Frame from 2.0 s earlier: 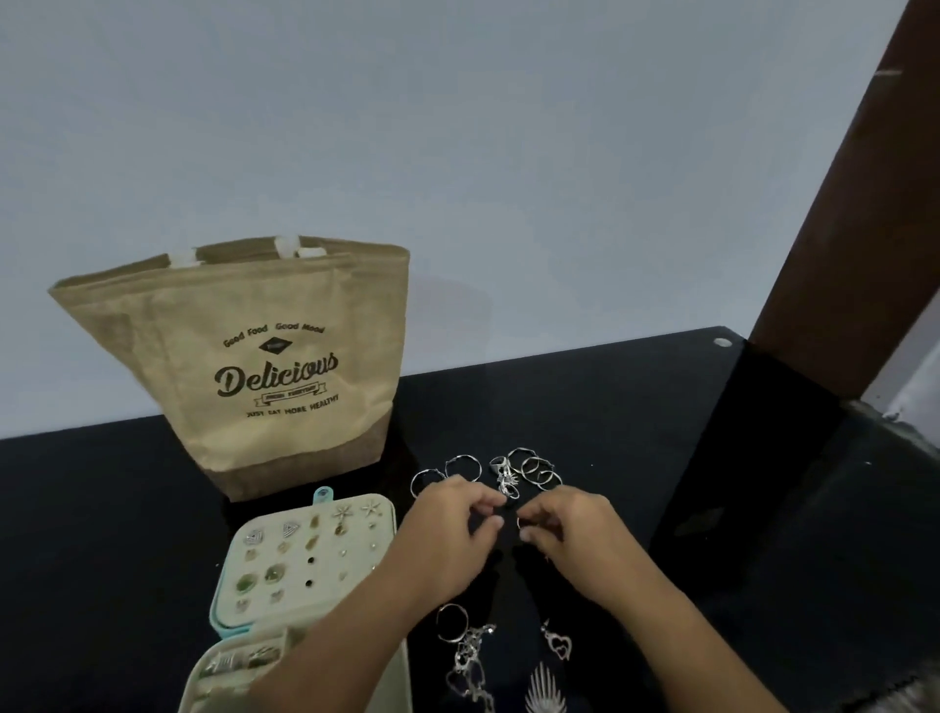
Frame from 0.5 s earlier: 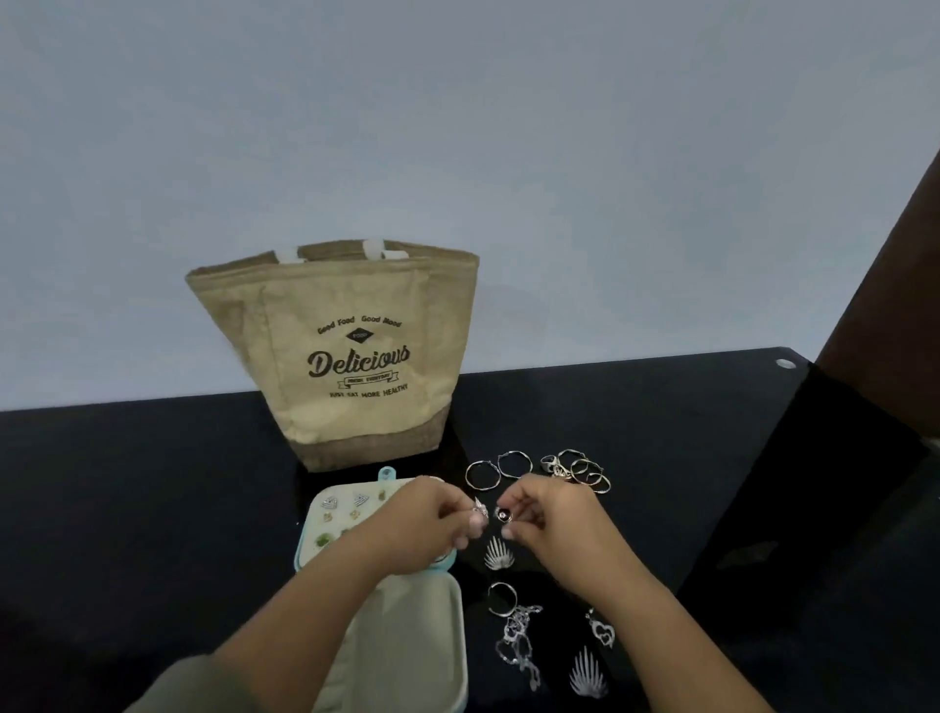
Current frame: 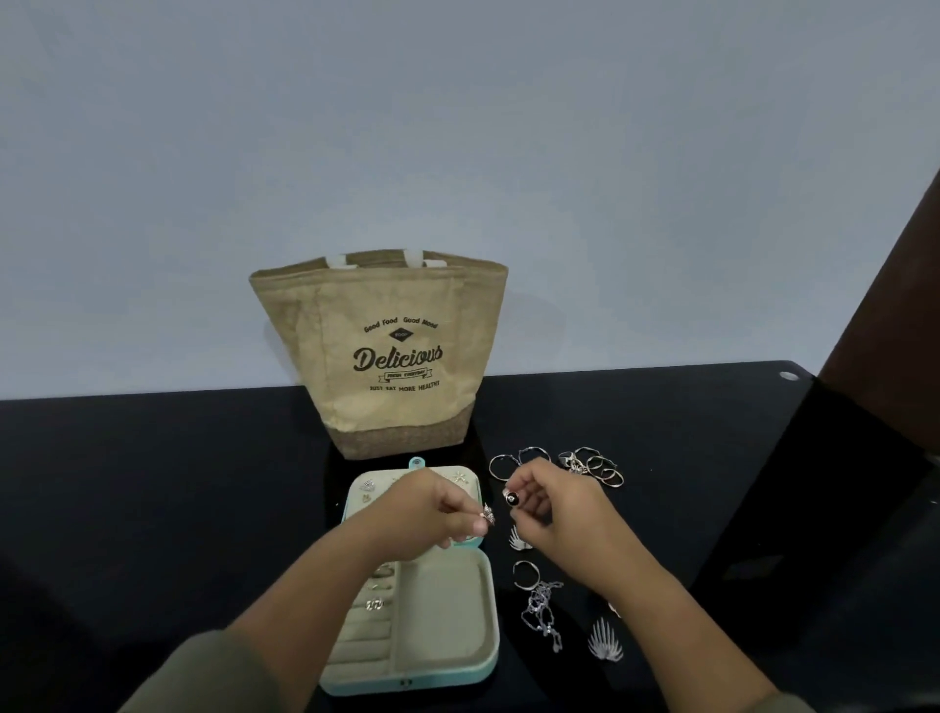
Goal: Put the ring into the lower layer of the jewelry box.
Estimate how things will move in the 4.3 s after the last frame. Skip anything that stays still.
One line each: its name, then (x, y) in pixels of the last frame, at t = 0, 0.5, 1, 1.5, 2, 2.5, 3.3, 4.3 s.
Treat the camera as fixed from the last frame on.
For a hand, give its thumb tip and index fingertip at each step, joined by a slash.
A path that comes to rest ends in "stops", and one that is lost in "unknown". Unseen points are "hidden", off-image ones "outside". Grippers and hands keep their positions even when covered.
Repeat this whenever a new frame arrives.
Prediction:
small ornate silver ring: (488, 515) (340, 600) (338, 616) (350, 616) (349, 619) hidden hidden (341, 617)
silver ring with round black face: (511, 497) (369, 605) (375, 612) (365, 622) (355, 620) (367, 620) (377, 604) (369, 622)
left hand: (485, 527)/(487, 529) (342, 591)/(338, 606) (342, 597)/(335, 617) (346, 600)/(344, 601) (348, 608)/(339, 610) (350, 609)/(347, 602) (371, 604)/(364, 599) (337, 601)/(327, 602)
right hand: (515, 515)/(506, 495) (376, 612)/(352, 601) (369, 613)/(353, 589) (369, 636)/(356, 620) (358, 617)/(352, 604) (345, 602)/(352, 599) (380, 586)/(370, 586) (370, 613)/(363, 610)

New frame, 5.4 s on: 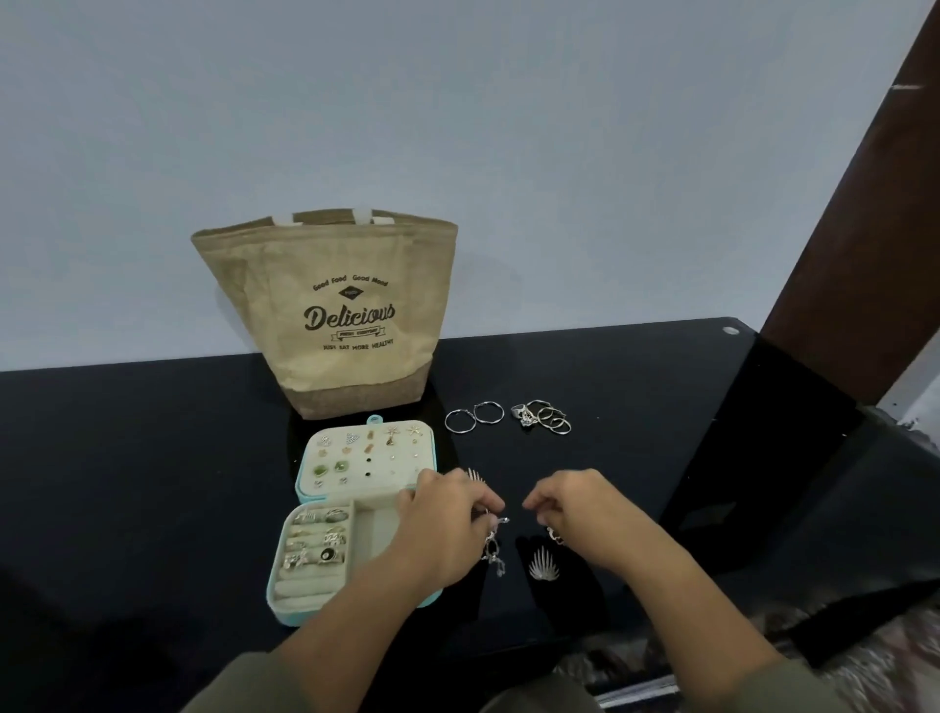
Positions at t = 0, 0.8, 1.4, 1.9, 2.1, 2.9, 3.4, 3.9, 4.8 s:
silver playing-card ring: (519, 412) (519, 412) (518, 407) (525, 411) (482, 425) (289, 571) (291, 598) stops
silver spider-shaped ring: (527, 419) (527, 419) (526, 411) (534, 415) (501, 431) (329, 556) (330, 564) (321, 585) (322, 589)
left hand: (500, 501)/(508, 494) (517, 500)/(501, 498) (521, 402)/(520, 393) (531, 408)/(528, 416) (481, 427)/(479, 436) (285, 564)/(290, 575) (288, 581)/(301, 580) (295, 585)/(293, 599) (304, 586)/(295, 582)
right hand: (543, 511)/(521, 507) (534, 475)/(533, 467) (528, 407)/(529, 411) (531, 418)/(543, 424) (493, 439)/(496, 433) (316, 568)/(325, 538) (329, 576)/(312, 547) (329, 585)/(294, 573) (329, 589)/(317, 590)

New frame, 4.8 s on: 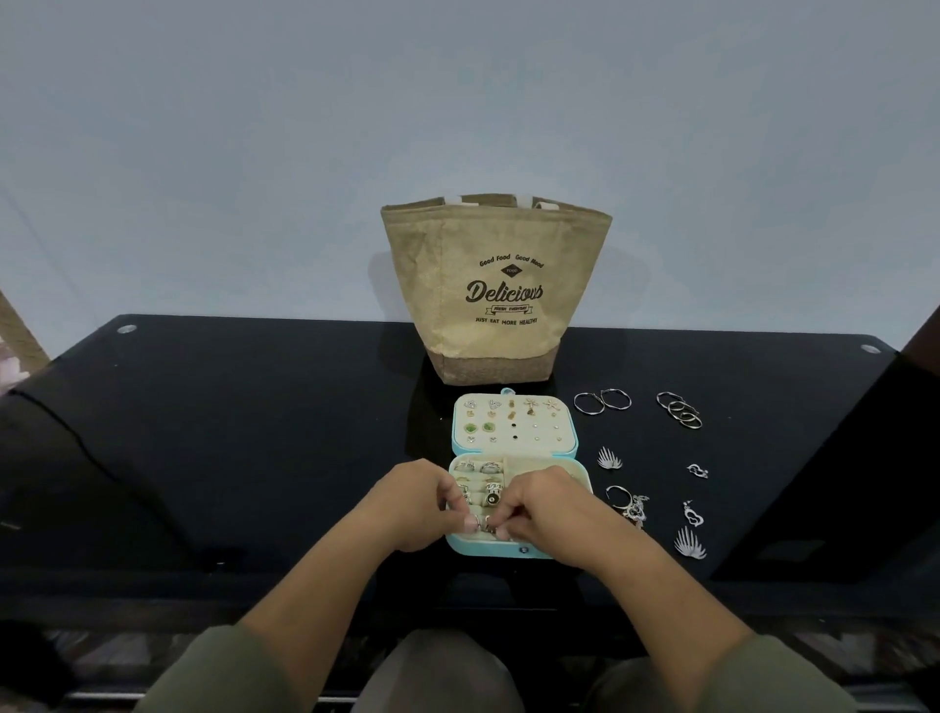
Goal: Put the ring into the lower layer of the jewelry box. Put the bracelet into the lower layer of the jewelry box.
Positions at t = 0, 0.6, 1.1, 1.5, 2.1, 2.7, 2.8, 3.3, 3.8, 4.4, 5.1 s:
large silver hoop earring: (589, 403) (589, 403) (589, 403) (589, 403) (590, 399) (543, 431) (535, 455) (526, 483) stops
large silver hoop earring: (615, 398) (615, 398) (615, 398) (615, 398) (617, 395) (584, 423) (566, 448) (559, 486) stops
left hand: (478, 521)/(468, 517) (460, 489)/(458, 485) (492, 490)/(496, 481) (590, 442)/(591, 434) (604, 397)/(594, 398) (547, 438)/(547, 436) (537, 473)/(536, 465) (539, 481)/(527, 476) (537, 473)/(535, 471) (663, 413)/(664, 396) (670, 389)/(664, 388)
right hand: (500, 527)/(489, 526) (512, 519)/(508, 515) (515, 515)/(513, 509) (601, 452)/(600, 455) (609, 398)/(611, 405) (590, 419)/(581, 429) (574, 445)/(567, 453) (570, 536)/(574, 518) (564, 488)/(564, 483) (674, 417)/(669, 406) (694, 399)/(690, 406)

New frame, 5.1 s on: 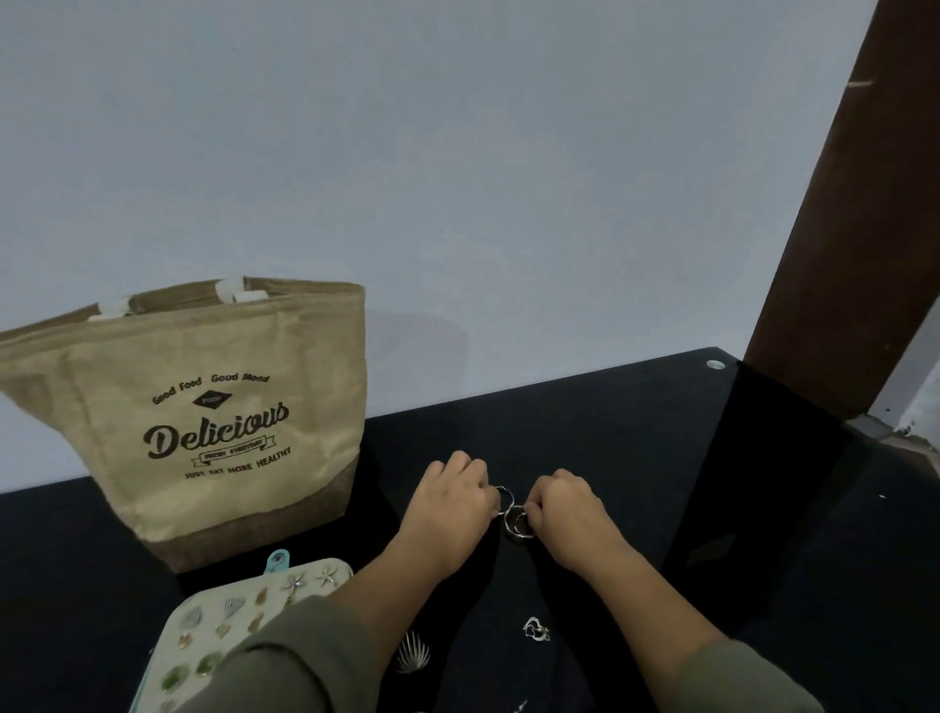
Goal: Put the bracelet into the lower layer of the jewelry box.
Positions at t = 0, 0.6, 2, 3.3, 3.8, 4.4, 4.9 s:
medium silver hoop earring: (521, 522) (503, 596) (497, 616) (480, 673) (531, 616) (491, 549) outside
medium silver hoop earring: (498, 501) (462, 550) (459, 554) (459, 554) (459, 554) (461, 548) outside
small silver hoop earring: outside outside outside (460, 664) (454, 688) stops
left hand: (497, 494)/(496, 489) (460, 544)/(468, 527) (425, 614)/(426, 613) (445, 638)/(448, 662) (470, 567)/(467, 555) (455, 581)/(442, 579) outside
right hand: (531, 497)/(531, 505) (511, 565)/(508, 581) (510, 587)/(508, 609) (497, 641)/(491, 666) (547, 586)/(543, 608) (503, 525)/(503, 538) (339, 695)/outside

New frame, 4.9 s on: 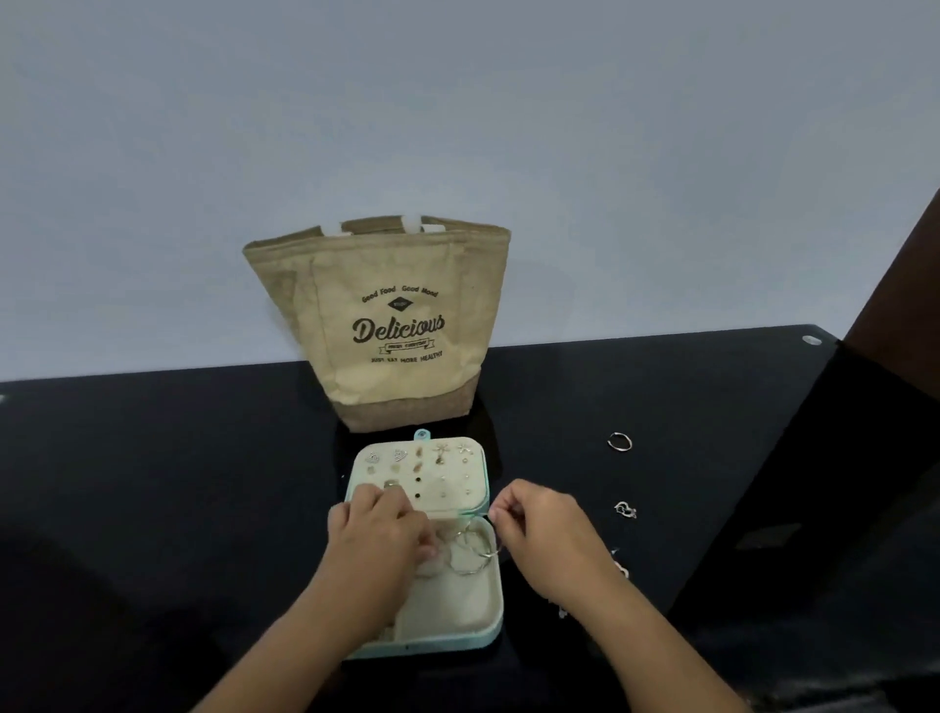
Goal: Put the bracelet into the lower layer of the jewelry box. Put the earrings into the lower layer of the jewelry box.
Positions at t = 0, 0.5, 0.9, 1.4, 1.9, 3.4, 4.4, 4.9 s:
medium silver hoop earring: (482, 537) (451, 585) stops
medium silver hoop earring: (436, 547) (421, 588) stops
small silver hoop earring: (559, 534) (559, 534) (559, 534) (559, 534) (559, 534) (426, 600) hidden hidden
small silver hoop earring: (620, 441) (620, 441) (620, 441) (620, 441) (611, 450) (449, 599) hidden hidden
left hand: (439, 537)/(439, 532) (438, 581)/(435, 570) (438, 556)/(441, 544) (542, 459)/(548, 447) (548, 480)/(551, 467) (431, 565)/(425, 571) (559, 530)/(560, 519) (567, 555)/(552, 532)
right hand: (493, 506)/(496, 520) (460, 542)/(460, 546) (457, 548)/(459, 548) (615, 455)/(615, 439) (615, 449)/(608, 446) (449, 597)/(457, 600) (619, 525)/(614, 516) (616, 500)/(618, 499)

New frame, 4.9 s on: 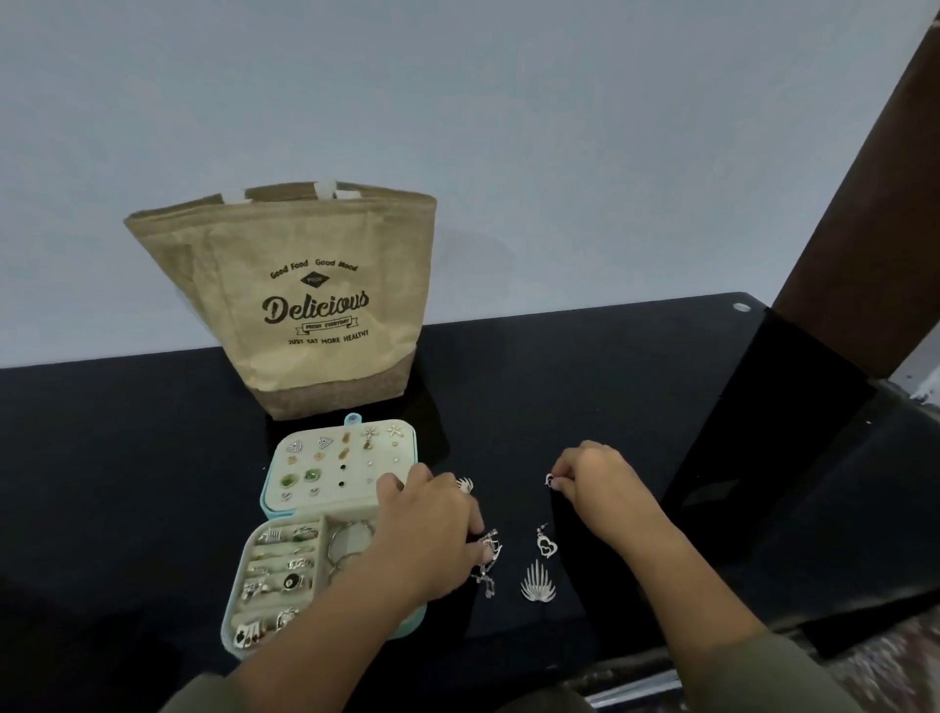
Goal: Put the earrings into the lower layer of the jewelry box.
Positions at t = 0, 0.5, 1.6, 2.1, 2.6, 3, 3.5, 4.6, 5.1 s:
silver chain bracelet with heart: (486, 559) (491, 559) (324, 458) (386, 417) (356, 407) (338, 510) (325, 576) (331, 562) (351, 580)
silver double-heart earring: (551, 481) (558, 481) (420, 506) (448, 540) stops
left hand: (497, 533)/(483, 510) (499, 523)/(491, 530) (326, 409)/(340, 421) (355, 339)/(367, 348) (288, 382)/(293, 389) (335, 543)/(328, 537) (344, 587)/(365, 569) (313, 579)/(329, 558) (348, 511)/(371, 487)
right hand: (551, 473)/(553, 472) (564, 469)/(565, 474) (425, 473)/(407, 467) (412, 453)/(391, 482) (403, 412)/(381, 423) (343, 439)/(333, 465) (318, 492)/(304, 513) (332, 515)/(341, 505) (431, 484)/(418, 482)

